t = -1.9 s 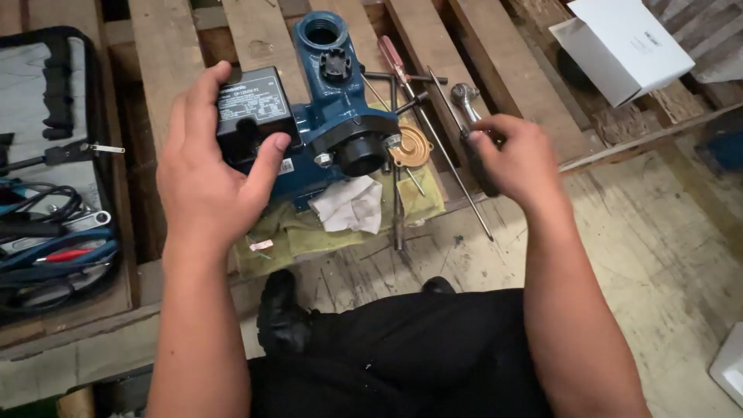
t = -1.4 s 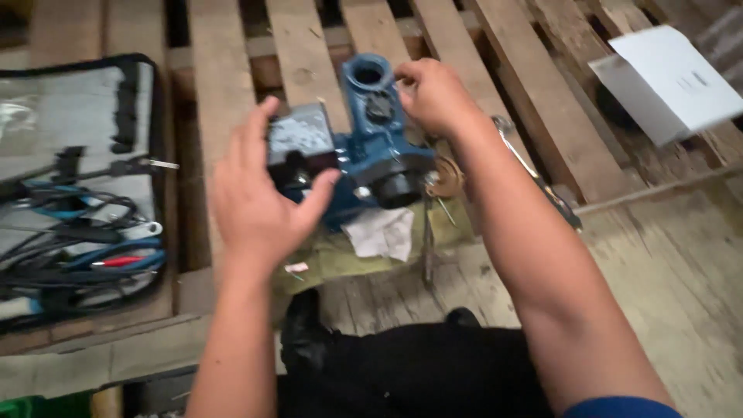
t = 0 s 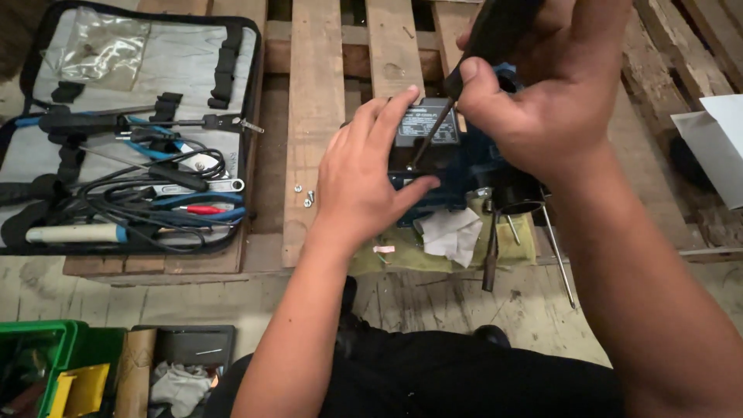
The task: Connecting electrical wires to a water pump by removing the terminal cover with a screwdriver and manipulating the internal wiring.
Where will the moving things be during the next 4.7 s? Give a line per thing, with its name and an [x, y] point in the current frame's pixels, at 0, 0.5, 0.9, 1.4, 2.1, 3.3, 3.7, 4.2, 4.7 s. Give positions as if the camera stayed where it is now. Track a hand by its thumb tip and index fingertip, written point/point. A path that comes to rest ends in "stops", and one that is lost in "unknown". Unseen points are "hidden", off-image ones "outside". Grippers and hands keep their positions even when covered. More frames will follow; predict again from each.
long black-handled screwdriver: [467, 72] [462, 76] [458, 79] [437, 112] [447, 91] [437, 87] [437, 91] [447, 88] [444, 87]
left hand: [433, 181]/[414, 93] [435, 181]/[415, 92] [434, 180]/[414, 92] [404, 144]/[393, 85] [407, 152]/[395, 88] [407, 150]/[391, 90] [406, 149]/[392, 89] [422, 129]/[438, 123] [435, 131]/[439, 116]
right hand: [464, 62]/outside [465, 66]/outside [441, 41]/[510, 2] [448, 1]/[455, 66] [492, 10]/[448, 7] [495, 9]/[449, 21] [488, 12]/[456, 27] outside/[439, 33] [489, 28]/[459, 17]

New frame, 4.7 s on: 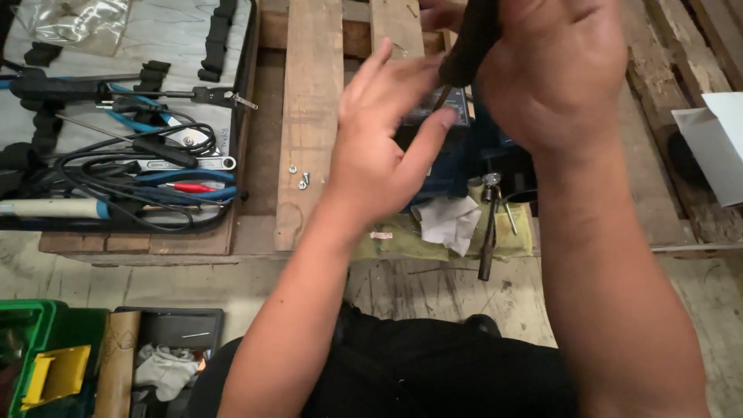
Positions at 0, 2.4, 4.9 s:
left hand: [446, 111]/[450, 95] [433, 112]/[449, 85] [449, 130]/[441, 100]
right hand: outside outside/[474, 0] [483, 12]/[489, 19]

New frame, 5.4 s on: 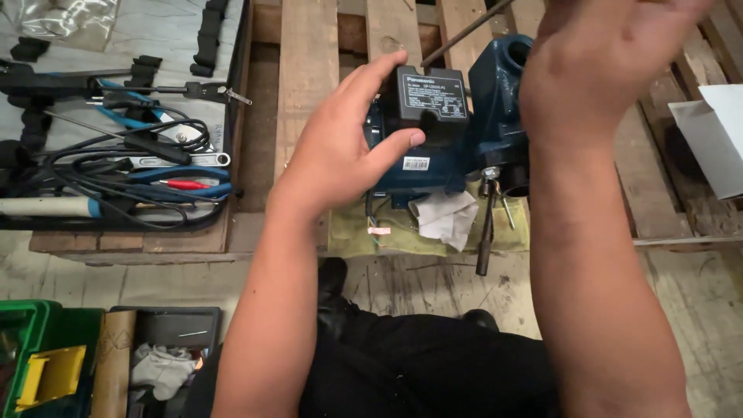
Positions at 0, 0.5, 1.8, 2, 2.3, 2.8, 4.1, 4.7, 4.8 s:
long black-handled screwdriver: [467, 26] outside outside outside outside outside outside stops
left hand: [418, 130]/[405, 56] [419, 130]/[407, 58] [419, 137]/[417, 68] stops

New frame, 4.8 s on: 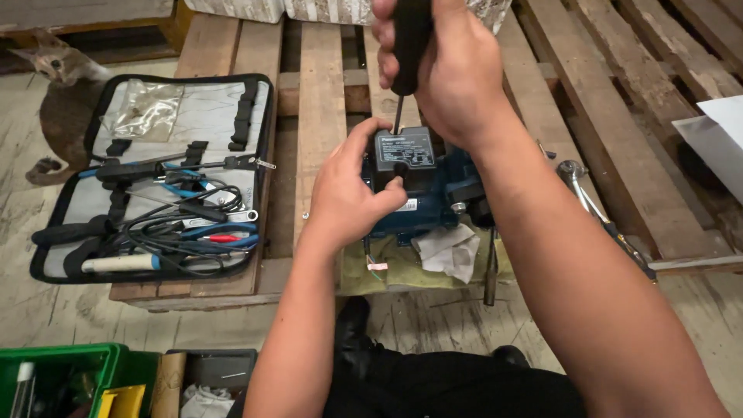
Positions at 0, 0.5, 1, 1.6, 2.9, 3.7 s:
left hand: [396, 187]/[391, 130] [398, 178]/[377, 116] [398, 177]/[383, 125] stops
right hand: outside/[383, 17] outside/[396, 10] [427, 4]/[400, 5] [412, 2]/[391, 9] outside/[378, 37] [410, 1]/[392, 13]

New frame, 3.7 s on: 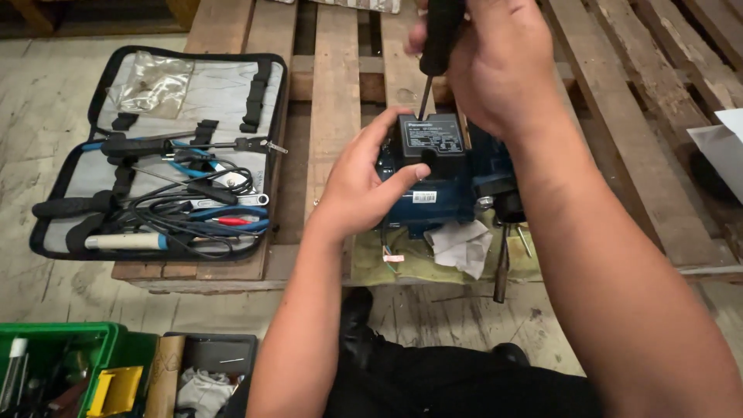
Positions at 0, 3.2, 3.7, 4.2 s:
black Panasonic terminal cover: [431, 142] [418, 125] [420, 129] [437, 176]
left hand: [425, 165]/[411, 111] [411, 152]/[395, 89] [412, 159]/[396, 93] [425, 220]/[421, 130]

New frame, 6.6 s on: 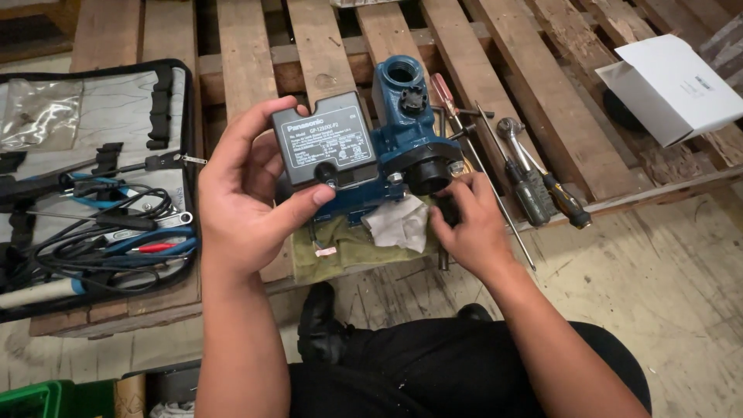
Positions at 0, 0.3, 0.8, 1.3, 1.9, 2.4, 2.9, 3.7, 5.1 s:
black Panasonic terminal cover: [325, 142] [305, 135] [275, 125] [219, 106] [193, 107] [279, 128] [265, 133] [302, 151] [305, 172]
long black-handled screwdriver: [447, 207] [440, 214] [425, 219] [418, 211] [411, 220] stops
small silver cover screw: [331, 183] [317, 184] [285, 179] hidden hidden [300, 172] hidden hidden hidden
left hand: [330, 189]/[288, 106] [308, 188]/[266, 102] [258, 166]/[233, 94] [179, 139]/[183, 94] [184, 134]/[136, 94] [286, 156]/[229, 113] [301, 166]/[221, 100] [281, 182]/[295, 132] [268, 225]/[250, 185]
right hand: [434, 209]/[443, 195] [426, 217]/[430, 201] [417, 229]/[414, 214] [417, 239]/[414, 216] [426, 238]/[422, 230] [335, 212]/[333, 185] [349, 179]/[355, 174] [358, 145]/[303, 128] [291, 326]/[282, 348]

